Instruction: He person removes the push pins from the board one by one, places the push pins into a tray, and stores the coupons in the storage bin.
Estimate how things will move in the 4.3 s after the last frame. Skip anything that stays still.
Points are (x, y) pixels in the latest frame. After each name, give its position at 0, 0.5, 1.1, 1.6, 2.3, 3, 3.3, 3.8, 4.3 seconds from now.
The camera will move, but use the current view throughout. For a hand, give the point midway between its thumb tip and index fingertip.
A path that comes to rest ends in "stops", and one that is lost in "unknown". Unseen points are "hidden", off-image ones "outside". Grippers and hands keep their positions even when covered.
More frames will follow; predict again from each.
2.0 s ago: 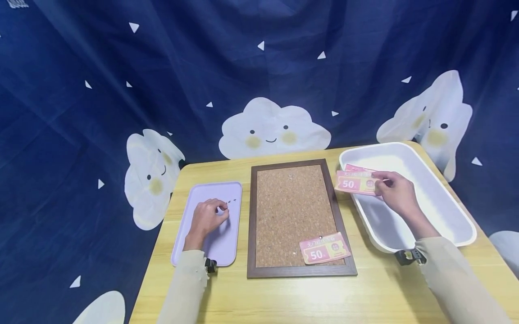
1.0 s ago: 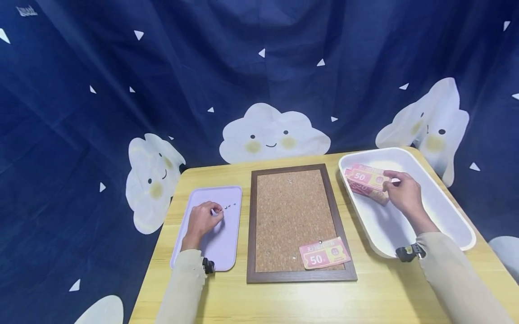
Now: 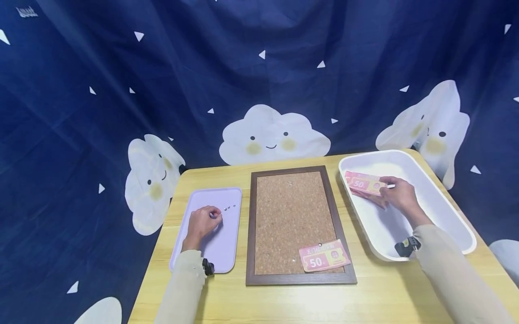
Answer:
left hand: (216, 216) (217, 218) (218, 220) (219, 219) (220, 217) (222, 212) (226, 212) (232, 211) (240, 212)
right hand: (383, 185) (381, 191) (379, 198) (378, 198) (379, 198) (379, 187) (377, 186) (372, 185) (366, 186)

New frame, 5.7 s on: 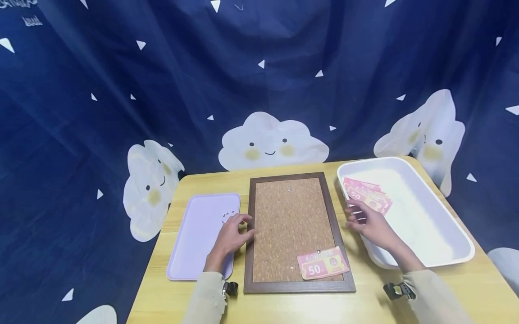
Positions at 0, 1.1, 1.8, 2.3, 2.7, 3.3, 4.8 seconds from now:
left hand: (251, 226) (256, 227) (265, 232) (276, 237) (282, 240) (295, 247) (317, 256)
right hand: (345, 213) (334, 224) (331, 233) (330, 240) (330, 245) (329, 249) (330, 255)

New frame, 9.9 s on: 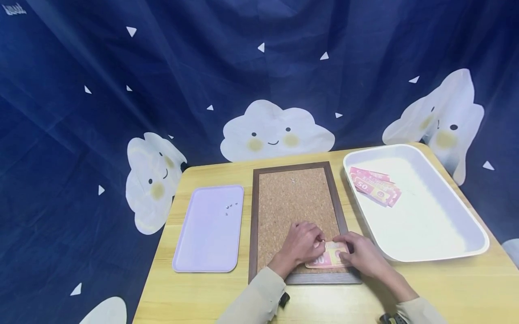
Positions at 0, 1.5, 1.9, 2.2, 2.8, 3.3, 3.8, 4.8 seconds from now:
pink and yellow coupon: (329, 255) (337, 227) (342, 215) (347, 208) (356, 193) (361, 186) (369, 180) (378, 174)
small metal push pin: (323, 240) (289, 220) (280, 217) (274, 214) (260, 208) (247, 207) (236, 205) (223, 206)
left hand: (321, 242) (287, 222) (277, 218) (271, 215) (257, 209) (243, 207) (233, 205) (220, 204)
right hand: (336, 249) (347, 224) (355, 213) (360, 205) (370, 190) (377, 182) (385, 176) (395, 174)

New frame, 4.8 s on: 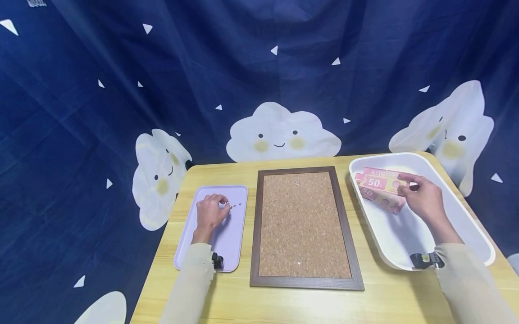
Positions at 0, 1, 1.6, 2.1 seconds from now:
pink and yellow coupon: (384, 181) (384, 187) (382, 192) (382, 195)
right hand: (402, 181) (400, 188) (399, 195) (398, 202)

